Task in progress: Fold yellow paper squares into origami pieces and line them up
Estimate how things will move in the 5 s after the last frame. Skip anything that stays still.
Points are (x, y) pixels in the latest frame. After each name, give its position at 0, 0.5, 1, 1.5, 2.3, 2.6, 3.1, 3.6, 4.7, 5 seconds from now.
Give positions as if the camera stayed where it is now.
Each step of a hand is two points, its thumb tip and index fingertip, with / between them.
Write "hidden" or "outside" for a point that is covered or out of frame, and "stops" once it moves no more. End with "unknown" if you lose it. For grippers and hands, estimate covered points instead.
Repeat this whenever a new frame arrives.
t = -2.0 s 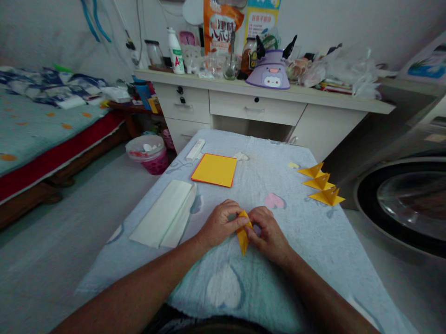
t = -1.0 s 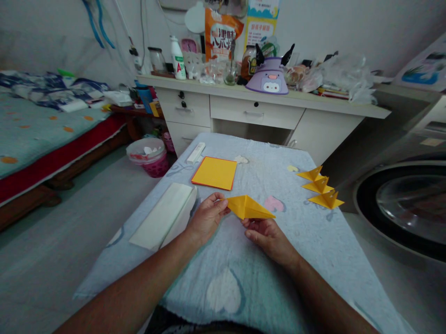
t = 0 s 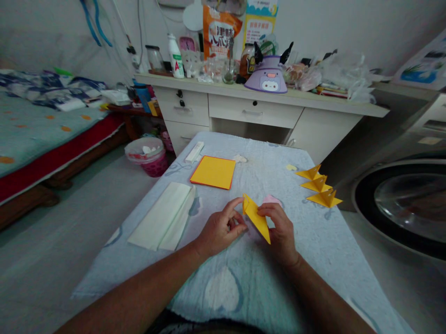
yellow origami crane: (256, 217) (242, 222) (242, 217) stops
left hand: (245, 227)/(244, 200) (234, 226)/(241, 224) (237, 226)/(236, 227) (237, 220)/(235, 222) (234, 218)/(240, 208) (234, 218)/(245, 212) (236, 220)/(245, 212) (240, 221)/(244, 212) (230, 221)/(244, 209) (227, 216)/(235, 204)
right hand: (257, 219)/(257, 217) (254, 228)/(242, 226) (249, 223)/(247, 225) (248, 218)/(250, 222) (249, 219)/(250, 218) (249, 219)/(247, 218) (245, 219)/(246, 218) (243, 220)/(247, 216) (254, 220)/(251, 208) (260, 212)/(254, 212)

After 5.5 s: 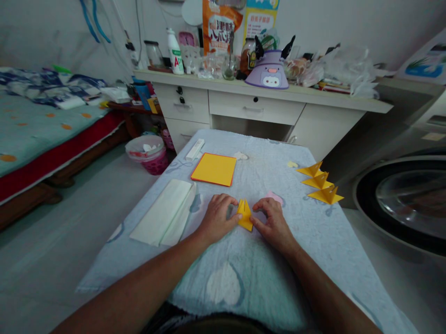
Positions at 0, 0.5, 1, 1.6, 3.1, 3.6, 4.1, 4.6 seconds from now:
yellow origami crane: (245, 215) (244, 219) (241, 220) (242, 222) (241, 226) (240, 227) (238, 230) (234, 225)
left hand: (238, 216)/(238, 208) (239, 215)/(239, 214) (242, 219)/(243, 219) (243, 219)/(239, 221) (243, 219)/(245, 221) (244, 219)/(246, 222) (249, 222)/(249, 224) (251, 222)/(250, 224)
right hand: (253, 217)/(253, 210) (252, 217)/(250, 214) (249, 220)/(246, 217) (249, 217)/(248, 217) (248, 220)/(250, 222) (251, 222)/(251, 225) stops

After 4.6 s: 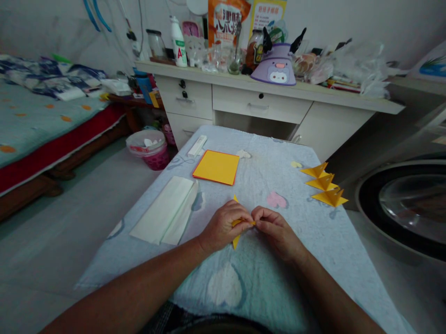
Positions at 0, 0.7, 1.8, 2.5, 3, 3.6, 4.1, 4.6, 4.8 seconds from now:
left hand: (254, 224)/(253, 225) (250, 221)/(252, 223) (252, 221)/(253, 223) (250, 219)/(252, 223) (250, 219)/(252, 223) (250, 221)/(251, 224) (249, 223)/(250, 225) (249, 218)/(248, 219) (249, 217)/(248, 217)

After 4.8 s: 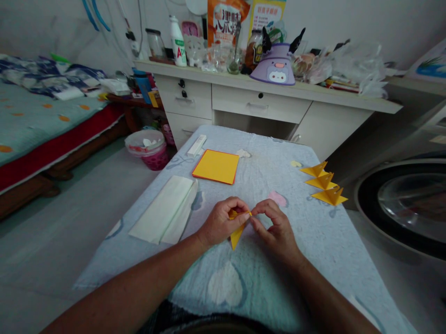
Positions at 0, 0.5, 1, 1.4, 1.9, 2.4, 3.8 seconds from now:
yellow origami crane: (236, 230) (236, 230) (235, 230) (236, 230) (236, 230) (239, 230) (247, 219)
left hand: (249, 215)/(248, 215) (248, 216)/(250, 215) (248, 215)/(249, 216) (248, 215)/(250, 215) (249, 215)/(248, 217) (249, 214)/(250, 213) (242, 212)/(248, 197)
right hand: (253, 219)/(252, 219) (254, 217)/(252, 218) (254, 217)/(251, 218) (254, 217)/(252, 219) (254, 218)/(252, 219) (252, 214)/(252, 218) (268, 206)/(261, 202)

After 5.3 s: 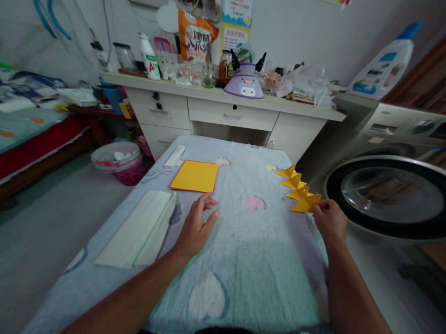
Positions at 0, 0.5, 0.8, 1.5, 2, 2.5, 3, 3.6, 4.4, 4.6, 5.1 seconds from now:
left hand: (215, 211)/(213, 195) (215, 214)/(215, 198) (215, 215)/(215, 198) (216, 216)/(217, 199) (215, 217)/(217, 200) (216, 219)/(222, 209) (217, 223)/(223, 222) (220, 231)/(226, 230) (203, 191)/(206, 191) (201, 189)/(205, 191) (201, 188)/(203, 190)
right hand: (315, 206)/(318, 207) (310, 210)/(310, 213) (309, 207)/(309, 211) (307, 208)/(316, 205) (311, 212)/(312, 213) (273, 205)/(273, 204) (234, 216)/(233, 210) stops

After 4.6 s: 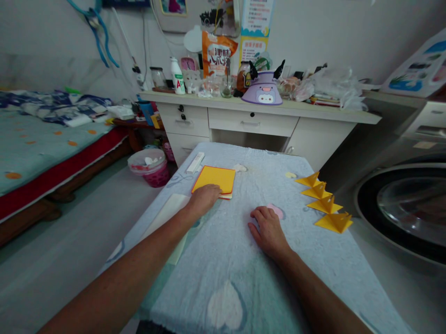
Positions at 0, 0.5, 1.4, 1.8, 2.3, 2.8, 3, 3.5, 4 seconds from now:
yellow paper square: (215, 180) (217, 180) (242, 203) (247, 225) (247, 229) (247, 229) (247, 230) (250, 239) (250, 240)
left hand: (219, 195)/(222, 196) (219, 193)/(220, 196) (235, 214)/(238, 215) (240, 234)/(239, 238) (241, 222)/(236, 218) (239, 226)/(236, 221) (238, 226)/(240, 222) (244, 233)/(240, 238) (245, 231)/(241, 239)
right hand: (251, 223)/(250, 217) (251, 223)/(250, 218) (260, 220)/(263, 199) (261, 238)/(261, 242) (259, 230)/(259, 231) (258, 230)/(257, 216) (258, 230)/(257, 216) (257, 230)/(258, 236) (256, 231)/(261, 240)

